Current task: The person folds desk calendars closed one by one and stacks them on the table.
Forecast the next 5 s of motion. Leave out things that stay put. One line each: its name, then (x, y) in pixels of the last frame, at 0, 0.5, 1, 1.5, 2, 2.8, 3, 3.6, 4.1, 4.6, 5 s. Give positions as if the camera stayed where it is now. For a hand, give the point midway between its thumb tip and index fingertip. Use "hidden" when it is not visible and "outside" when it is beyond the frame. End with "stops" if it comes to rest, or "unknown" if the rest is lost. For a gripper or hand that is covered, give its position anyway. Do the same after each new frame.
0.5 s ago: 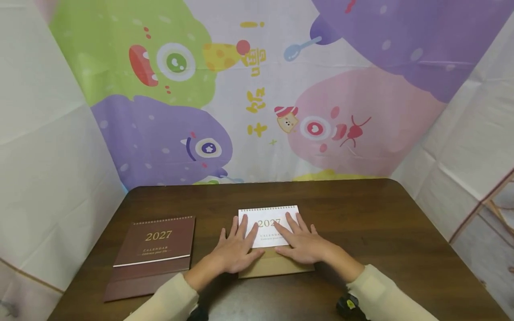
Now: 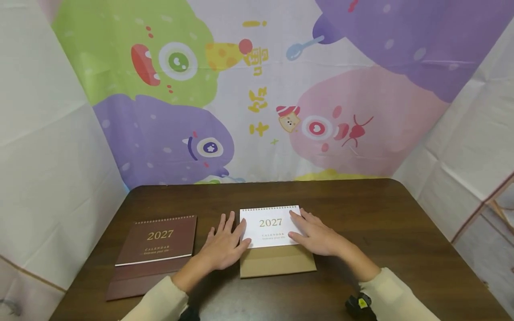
white 2027 desk calendar with tan base: (274, 240) (274, 240) (274, 239) (273, 238) (271, 234) (270, 235) (270, 235) (265, 234) (253, 234) (239, 236) (227, 237)
left hand: (245, 225) (243, 216) (246, 218) (249, 219) (248, 219) (248, 227) (248, 228) (244, 227) (232, 227) (217, 228) (207, 228)
right hand: (285, 220) (292, 209) (289, 215) (287, 217) (285, 217) (283, 226) (282, 228) (279, 228) (268, 228) (256, 230) (246, 230)

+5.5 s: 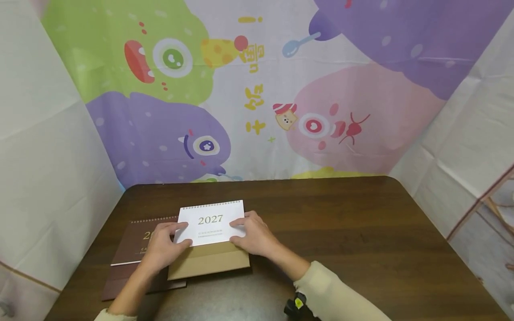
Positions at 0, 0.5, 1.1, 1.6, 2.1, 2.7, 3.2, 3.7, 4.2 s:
white 2027 desk calendar with tan base: (210, 238) (193, 240) (173, 246) (156, 250) (146, 252) (150, 251) (151, 254) stops
left hand: (190, 228) (177, 229) (157, 231) (139, 234) (127, 235) (132, 235) (134, 238) stops
right hand: (230, 228) (215, 231) (196, 236) (180, 242) (170, 245) (174, 245) (174, 248) (174, 247) (175, 243)

